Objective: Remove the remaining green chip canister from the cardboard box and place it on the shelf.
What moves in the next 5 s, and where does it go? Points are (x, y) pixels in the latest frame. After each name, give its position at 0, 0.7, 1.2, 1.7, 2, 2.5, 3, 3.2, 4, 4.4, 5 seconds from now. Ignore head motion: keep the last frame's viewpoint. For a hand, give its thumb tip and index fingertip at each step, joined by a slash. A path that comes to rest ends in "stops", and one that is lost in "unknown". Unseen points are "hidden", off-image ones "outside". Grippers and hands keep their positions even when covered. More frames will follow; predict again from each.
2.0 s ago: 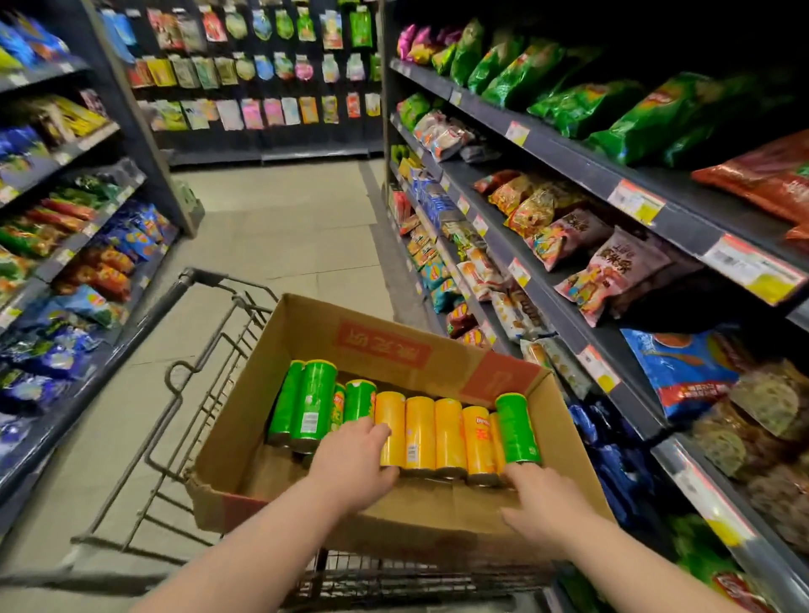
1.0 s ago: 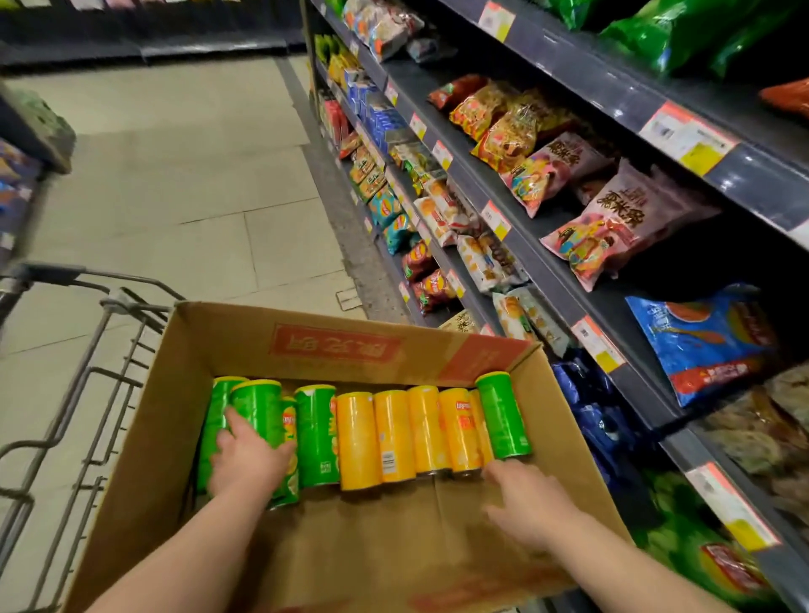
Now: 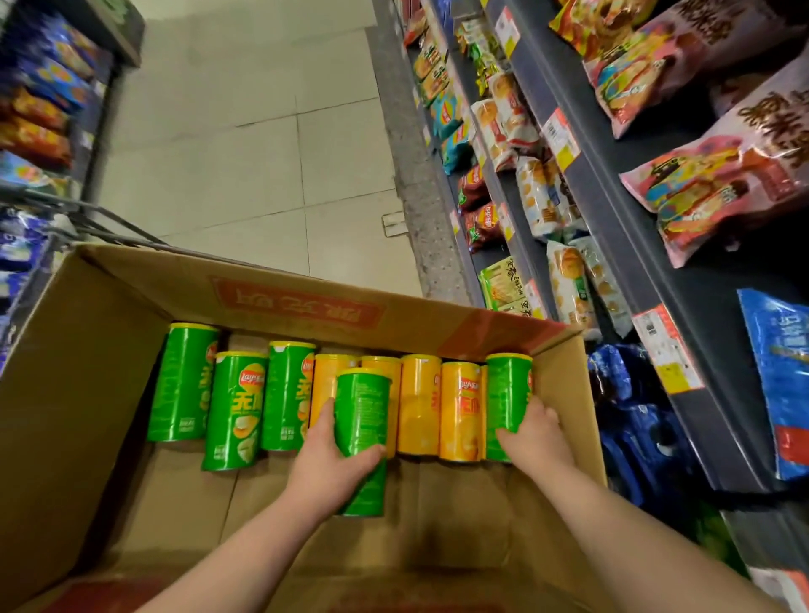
green chip canister: (362, 442) (363, 452) (357, 457) (277, 544) outside hidden hidden hidden hidden hidden hidden
green chip canister: (508, 404) (490, 419) (484, 436) (482, 491) (514, 607) outside hidden hidden hidden hidden hidden
left hand: (392, 449)/(334, 392) (383, 456)/(337, 403) (382, 460)/(353, 394) (346, 518)/(341, 425) outside/(357, 500) outside unknown
right hand: (497, 430)/(527, 403) (463, 435)/(501, 425) (454, 463)/(501, 442) (409, 544)/(481, 535) outside outside unknown

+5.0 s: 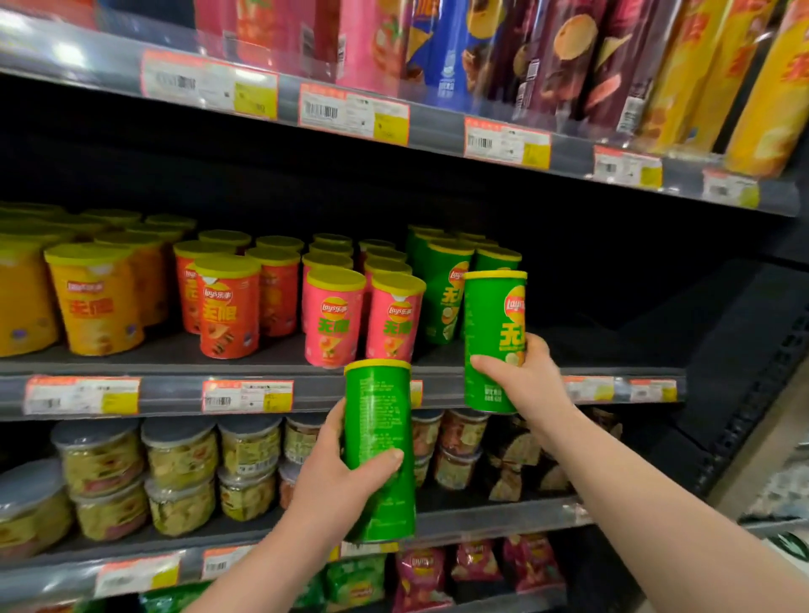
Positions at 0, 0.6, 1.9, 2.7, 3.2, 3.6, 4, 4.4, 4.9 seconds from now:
green chip canister: (379, 450) (413, 403) (559, 309) (512, 310) (510, 309) (514, 308) (529, 316) stops
green chip canister: (494, 341) (453, 307) (467, 304) stops
left hand: (399, 450)/(357, 397) (434, 408)/(374, 359) (547, 354)/(525, 312) (470, 405)/(449, 365) (472, 405)/(445, 364) (467, 418)/(442, 367) (477, 435)/(452, 411) (424, 516)/(399, 495) (399, 531)/(376, 517)
right hand: (471, 358)/(503, 336) (430, 327)/(465, 305) (528, 328)/(540, 295) (492, 348)/(508, 315) (483, 346)/(508, 320) (490, 339)/(513, 301) (483, 283)/(477, 221) (465, 287)/(440, 241) (454, 294)/(437, 237)

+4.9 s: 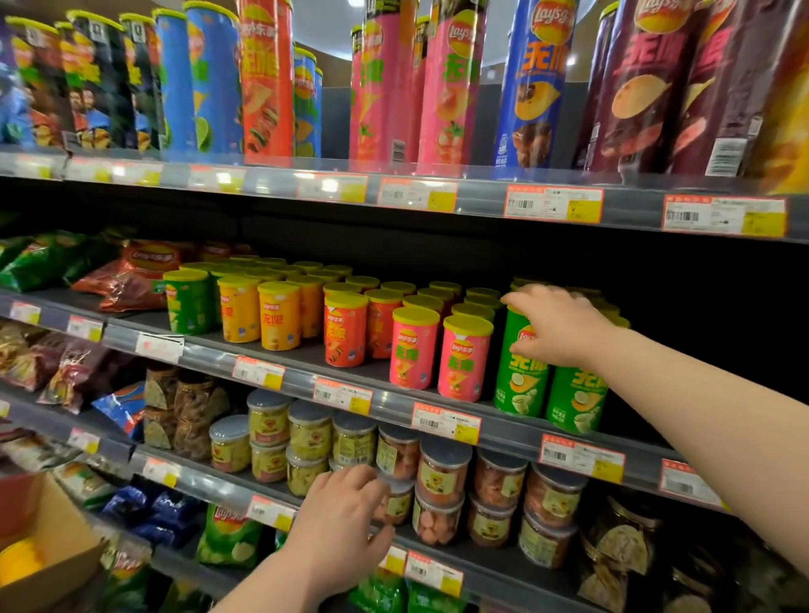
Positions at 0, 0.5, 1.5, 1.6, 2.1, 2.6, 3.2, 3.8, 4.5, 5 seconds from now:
left hand: (395, 544)/(389, 528) (301, 577)/(298, 522) outside outside outside outside outside outside outside outside
right hand: (506, 345)/(500, 291) (344, 542)/(341, 501) outside outside outside outside outside outside outside outside

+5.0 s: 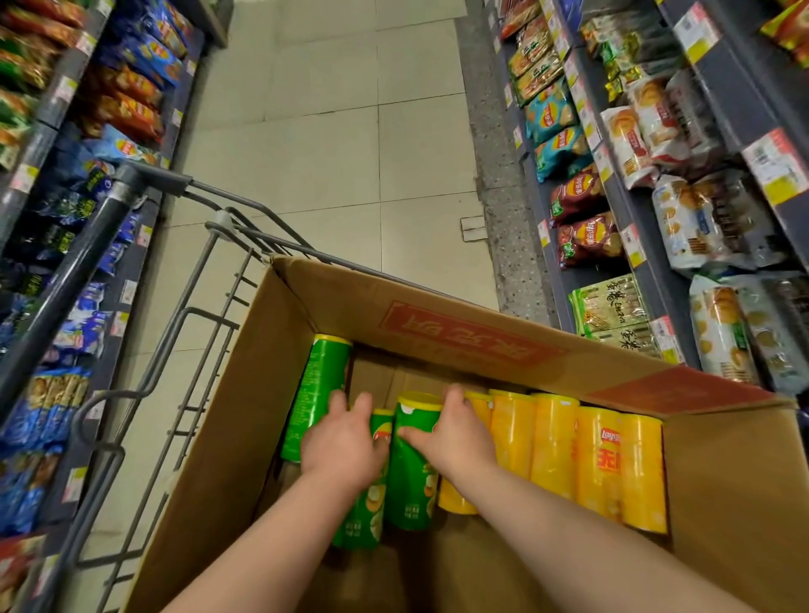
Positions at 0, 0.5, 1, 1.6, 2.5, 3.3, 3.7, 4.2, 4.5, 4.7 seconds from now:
green chip canister: (365, 480) (356, 544) (378, 537) (440, 561) outside hidden hidden hidden hidden hidden
green chip canister: (413, 463) (420, 473) (452, 479) outside hidden hidden hidden hidden hidden hidden
left hand: (386, 428)/(367, 395) (388, 490)/(358, 437) (397, 487)/(373, 443) (471, 524)/(449, 453) unknown
right hand: (399, 423)/(445, 389) (408, 452)/(451, 399) (442, 449)/(482, 402) (542, 526)/(613, 487) unknown

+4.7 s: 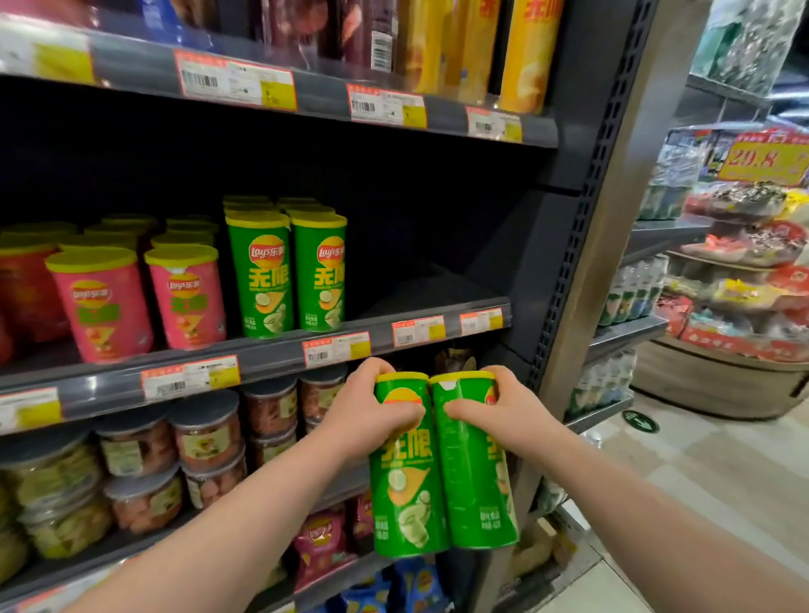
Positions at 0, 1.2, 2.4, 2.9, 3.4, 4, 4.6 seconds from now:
green chip canister: (407, 465) (390, 311) (419, 245) (382, 260) (366, 253) (362, 249) (360, 246)
green chip canister: (474, 460) (370, 250) (356, 198) stops
left hand: (423, 410)/(403, 384) (365, 315)/(334, 295) (402, 260)/(385, 243) (333, 348)/(314, 324) (326, 366)/(314, 328) (326, 363)/(315, 330) (324, 379)/(305, 327)
right hand: (444, 402)/(469, 371) (351, 268)/(362, 232) (396, 278)/(399, 240) (362, 293)/(368, 254) (347, 286)/(357, 253) (344, 281)/(346, 255) (353, 287)/(356, 260)

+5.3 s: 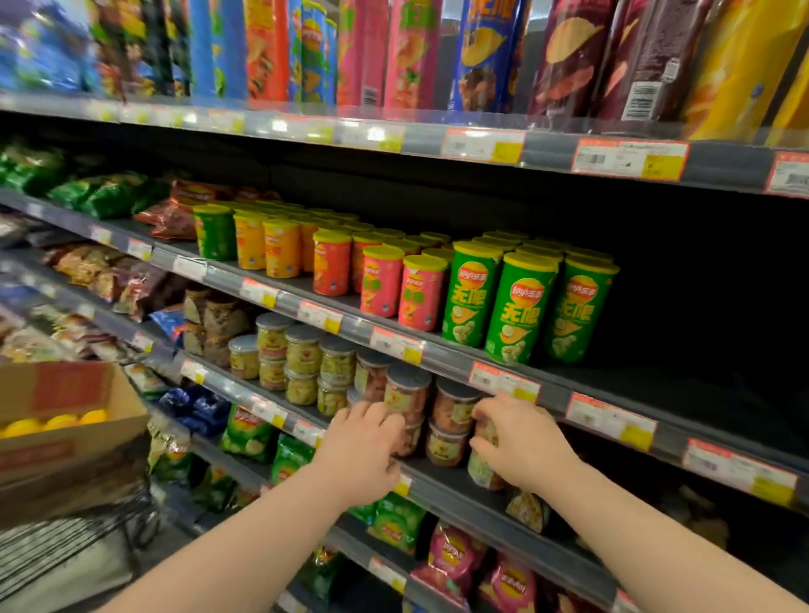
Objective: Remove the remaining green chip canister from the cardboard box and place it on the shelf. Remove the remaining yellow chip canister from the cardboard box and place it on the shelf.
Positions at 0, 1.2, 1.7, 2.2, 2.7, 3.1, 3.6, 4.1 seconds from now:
left hand: (402, 455)/(400, 418) outside outside outside outside outside outside outside
right hand: (468, 429)/(470, 405) outside (13, 535)/(21, 514) (22, 496)/(27, 480) outside outside outside outside

